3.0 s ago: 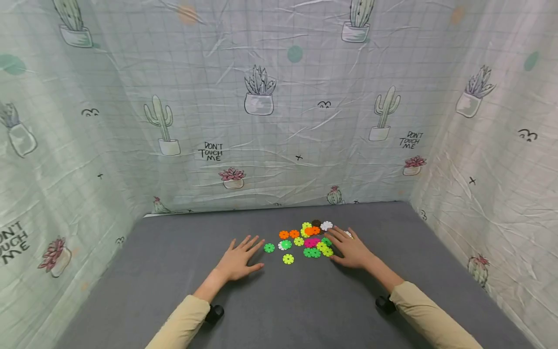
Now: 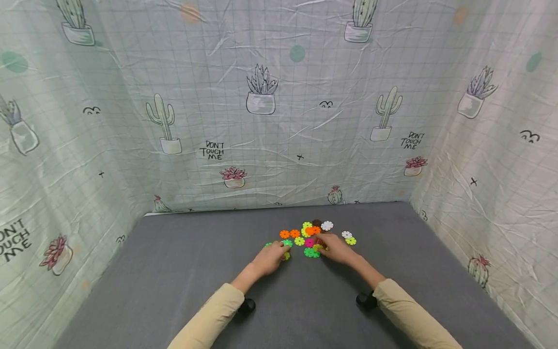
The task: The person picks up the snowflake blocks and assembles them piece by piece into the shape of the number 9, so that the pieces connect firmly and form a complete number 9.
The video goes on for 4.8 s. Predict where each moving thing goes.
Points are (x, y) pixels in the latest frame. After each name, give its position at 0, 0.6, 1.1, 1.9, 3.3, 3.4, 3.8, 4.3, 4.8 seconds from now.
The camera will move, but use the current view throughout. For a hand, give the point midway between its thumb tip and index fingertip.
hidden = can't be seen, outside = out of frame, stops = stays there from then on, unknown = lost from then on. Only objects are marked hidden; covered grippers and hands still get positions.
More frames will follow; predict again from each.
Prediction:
yellow snowflake block: (318, 248) (301, 250) (296, 250) (294, 249) (286, 251) stops
green snowflake block: (316, 254) (316, 254) (316, 254) (316, 254) (316, 254) (316, 254) (312, 253) (304, 248) (297, 248)
right hand: (313, 248) (297, 247) (295, 247) (291, 245) (313, 250) (313, 251) (312, 255) (301, 247) (295, 246)

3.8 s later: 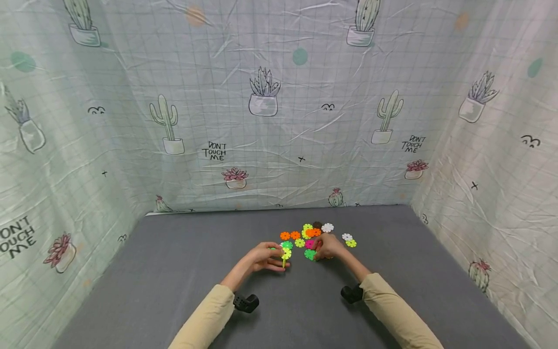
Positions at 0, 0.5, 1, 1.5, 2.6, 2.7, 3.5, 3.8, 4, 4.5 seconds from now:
green snowflake block: (313, 255) (304, 250) (297, 250) (294, 250) (289, 251) stops
right hand: (313, 257) (301, 248) (296, 247) (296, 250) (288, 250) (287, 249) (307, 246) (312, 252) (311, 255) (309, 257)

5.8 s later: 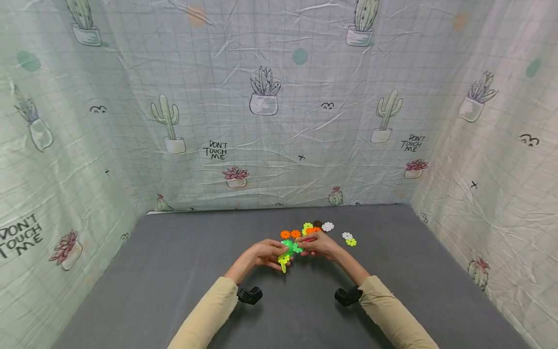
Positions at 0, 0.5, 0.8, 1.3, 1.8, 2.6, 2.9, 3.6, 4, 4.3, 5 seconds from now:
yellow snowflake block: (283, 268) (284, 269) (283, 268) (283, 267) (287, 272) stops
yellow snowflake block: (329, 251) (329, 251) (329, 251) (329, 251) (329, 251) (329, 251) (328, 251) (317, 248) (306, 246) (300, 243) (296, 243)
right hand: (295, 244) (294, 245) (293, 245) (292, 244) (295, 243) (328, 250) (329, 253) (317, 250) (305, 248) (300, 245) (297, 243)

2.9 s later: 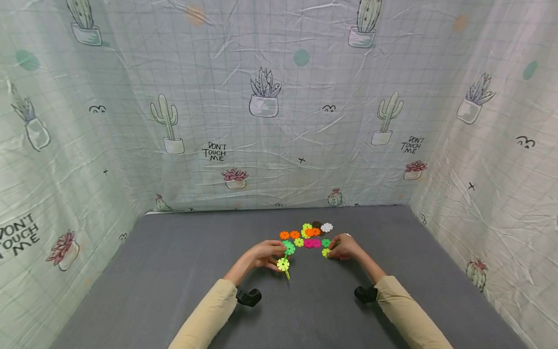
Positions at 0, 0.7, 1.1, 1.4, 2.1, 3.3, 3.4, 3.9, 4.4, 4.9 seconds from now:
green snowflake block: (290, 249) (289, 252) (291, 252) (290, 251) (288, 251) (286, 255) stops
yellow snowflake block: (327, 252) (316, 250) (305, 247) (299, 244) (295, 245) (293, 248) (293, 248) (289, 250) stops
right hand: (328, 254) (316, 252) (304, 249) (299, 246) (296, 245) (291, 249) (290, 249) (290, 248) (319, 240) (325, 244)

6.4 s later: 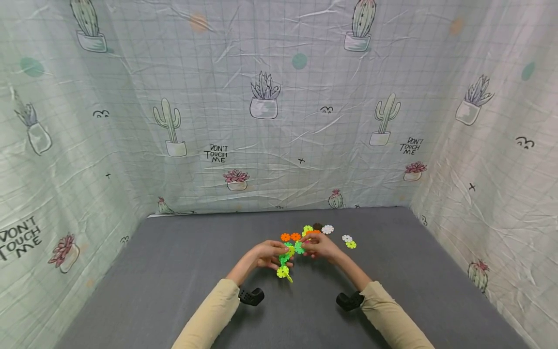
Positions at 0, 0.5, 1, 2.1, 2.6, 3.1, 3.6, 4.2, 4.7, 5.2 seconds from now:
right hand: (299, 246) (298, 244) (298, 245) (297, 248) (297, 247) (297, 247) (295, 248) (295, 247) (310, 241) (313, 242)

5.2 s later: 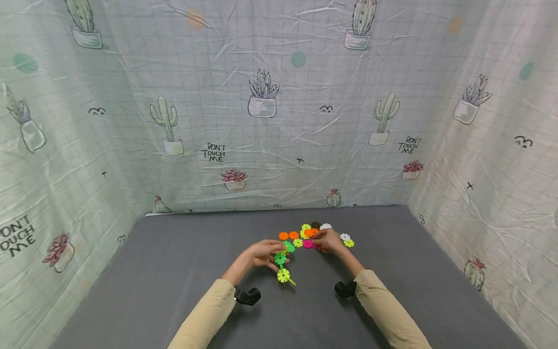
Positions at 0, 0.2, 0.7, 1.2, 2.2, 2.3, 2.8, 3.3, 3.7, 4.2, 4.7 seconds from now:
pink snowflake block: hidden hidden hidden hidden (314, 245) (314, 245) (315, 244) (318, 240) (313, 242) (301, 246) (294, 246)
right hand: (311, 241) (302, 242) (291, 248) (292, 250) (316, 242) (315, 243) (314, 246) (316, 242) (311, 242) (298, 246) (292, 247)

